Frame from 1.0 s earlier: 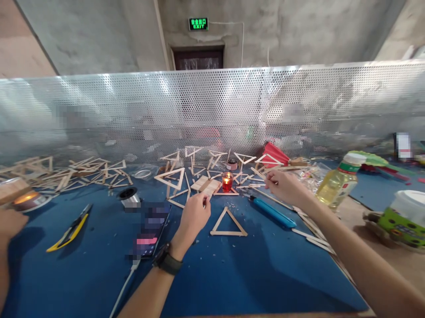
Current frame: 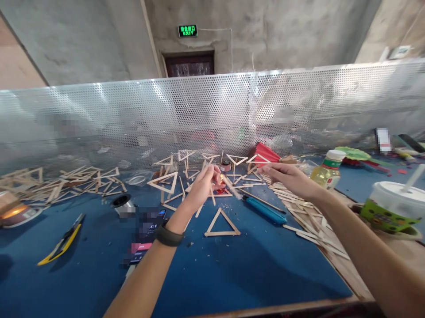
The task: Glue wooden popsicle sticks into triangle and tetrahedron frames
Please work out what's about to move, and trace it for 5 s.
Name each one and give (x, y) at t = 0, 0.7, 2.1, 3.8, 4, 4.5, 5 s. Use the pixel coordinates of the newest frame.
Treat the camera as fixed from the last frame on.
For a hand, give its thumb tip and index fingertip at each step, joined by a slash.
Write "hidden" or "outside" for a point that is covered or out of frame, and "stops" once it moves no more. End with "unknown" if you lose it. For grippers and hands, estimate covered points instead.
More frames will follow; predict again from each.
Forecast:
wooden popsicle stick: (208, 168) (199, 186) (215, 171) (208, 191) (207, 191) hidden hidden
wooden popsicle stick: (230, 186) hidden hidden hidden (283, 197) (269, 203) (259, 208)
left hand: (214, 165)/(219, 173) (193, 161)/(198, 165) (221, 171)/(223, 180) (187, 175)/(184, 186) (200, 181)/(193, 197) (194, 209)/(202, 206) (250, 214)/(252, 220)
right hand: (264, 169)/(262, 176) (304, 163)/(311, 173) (243, 147)/(237, 154) (355, 119)/(335, 123) (274, 153)/(270, 162) (241, 187)/(241, 195) (248, 176)/(244, 182)

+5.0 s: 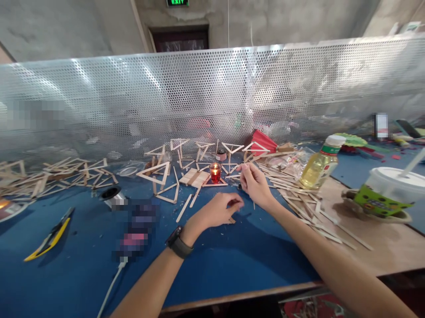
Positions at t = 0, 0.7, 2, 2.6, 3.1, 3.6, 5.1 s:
wooden popsicle stick: hidden (223, 186) (254, 181) (260, 179) (260, 177) hidden (234, 189)
wooden popsicle stick: (253, 198) (253, 193) (257, 201) (261, 186) (264, 190) hidden (249, 191)
left hand: (244, 204)/(246, 210) (186, 162)/(164, 182) (211, 176)/(210, 182) (218, 189)/(212, 197) (211, 181)/(203, 198) (179, 164)/(188, 176) (236, 174)/(237, 173)
right hand: (243, 165)/(239, 171) (243, 166)/(239, 173) (254, 158)/(252, 168) (262, 160)/(269, 163) (257, 163)/(263, 155) (245, 191)/(240, 190) (219, 156)/(232, 169)

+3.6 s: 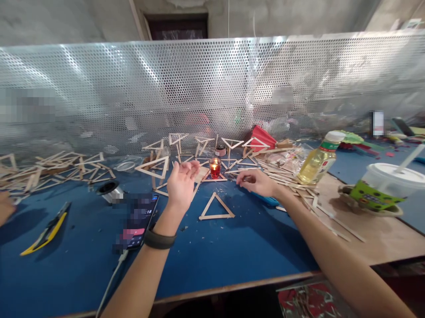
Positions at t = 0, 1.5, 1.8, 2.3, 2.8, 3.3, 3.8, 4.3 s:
wooden popsicle stick: hidden (234, 184) (226, 186) (203, 179) (202, 175) (202, 168) (199, 169) (201, 177)
wooden popsicle stick: hidden (250, 185) (235, 164) (221, 168) (214, 160) (216, 150) (218, 148) hidden
left hand: (178, 158)/(188, 171) (236, 169)/(237, 168) (241, 171)/(239, 172) (219, 159)/(218, 168) (211, 153)/(211, 162) (211, 148)/(213, 155) (214, 146)/(215, 154) (216, 164)/(218, 163)
right hand: (244, 186)/(239, 185) (220, 151)/(232, 164) (225, 146)/(234, 153) (247, 131)/(255, 141) (342, 144)/(350, 157) (228, 155)/(232, 145) (225, 141)/(223, 146) (273, 96)/(269, 98)

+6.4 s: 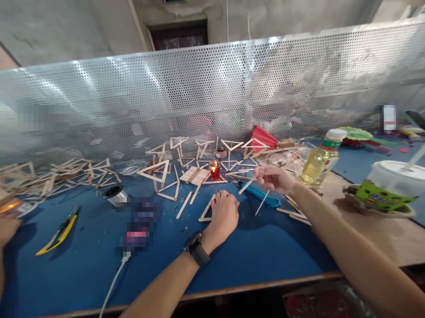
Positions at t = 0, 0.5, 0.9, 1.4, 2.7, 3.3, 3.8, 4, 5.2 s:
popsicle stick triangle frame: (214, 211) (214, 211) (214, 211) (214, 211) (214, 211) (214, 211) (214, 211) (214, 222) (246, 167)
wooden popsicle stick: (247, 185) (247, 186) (254, 187) (252, 190) (248, 194) (244, 194) stops
left hand: (236, 203)/(235, 206) (221, 175)/(221, 182) (243, 192)/(243, 193) (171, 199)/(174, 201) (225, 197)/(222, 193) (189, 175)/(189, 179) (201, 203)/(200, 211) (200, 188)/(201, 198) (233, 209)/(229, 211)
right hand: (259, 173)/(258, 176) (258, 172)/(259, 175) (261, 171)/(264, 177) (257, 173)/(261, 179) (253, 178)/(258, 184) (240, 192)/(239, 187) (230, 212)/(234, 215) (223, 223)/(223, 219) (258, 169)/(259, 166)

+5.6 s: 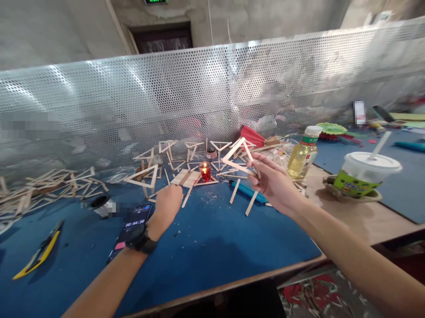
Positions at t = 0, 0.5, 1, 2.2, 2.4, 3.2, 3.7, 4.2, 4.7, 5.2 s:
popsicle stick triangle frame: (239, 158) (229, 156) (256, 154) (235, 213) (234, 220) (220, 225) stops
wooden popsicle stick: (235, 191) (235, 191) (235, 191) (232, 191) (231, 192) (206, 177) (213, 187) (213, 191) (220, 196) (219, 194)
wooden popsicle stick: (252, 203) (252, 203) (252, 203) (252, 203) (252, 203) (216, 191) (223, 197) (239, 202) (244, 201) (244, 201)
left hand: (180, 193)/(183, 198) (245, 192)/(244, 205) (192, 190)/(176, 206) (227, 198)/(229, 199) (222, 196)/(221, 198) (197, 185)/(200, 187) (206, 196)/(209, 199) (210, 202)/(210, 208) (214, 211)/(210, 210) (208, 208)/(213, 208)
right hand: (252, 162)/(253, 158) (240, 160)/(241, 159) (263, 154)/(263, 160) (242, 205)/(245, 215) (240, 210)/(245, 223) (217, 188)/(216, 187) (216, 183)/(215, 186) (217, 189)/(220, 194) (223, 193)/(228, 199) (235, 168)/(240, 181)

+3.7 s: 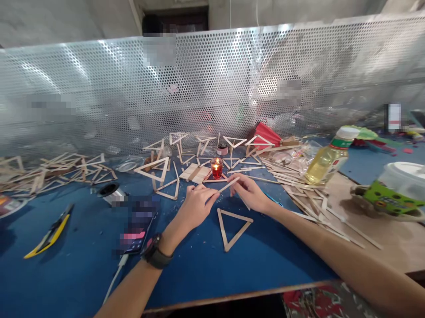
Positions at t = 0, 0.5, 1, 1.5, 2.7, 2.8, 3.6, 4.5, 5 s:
popsicle stick triangle frame: (232, 227) (232, 227) (232, 227) (232, 227) (232, 227) (232, 227) (228, 219) (227, 188) (227, 186)
wooden popsicle stick: (228, 185) (228, 190) (232, 196) stops
wooden popsicle stick: (242, 199) (260, 207) (265, 205) stops
left hand: (218, 194)/(221, 198) (222, 201)/(220, 207) (225, 211)/(221, 209) (219, 207)/(224, 208) (221, 206)/(227, 201) (221, 206)/(225, 201) (210, 203)/(209, 205) (215, 190)/(219, 196) (210, 192)/(218, 187)
right hand: (231, 181)/(228, 184) (231, 189)/(232, 194) (235, 192)/(239, 199) (250, 167)/(254, 182) (246, 174)/(250, 182) (243, 176)/(250, 186) (237, 204)/(239, 209) (238, 187)/(232, 187) (237, 190)/(232, 186)

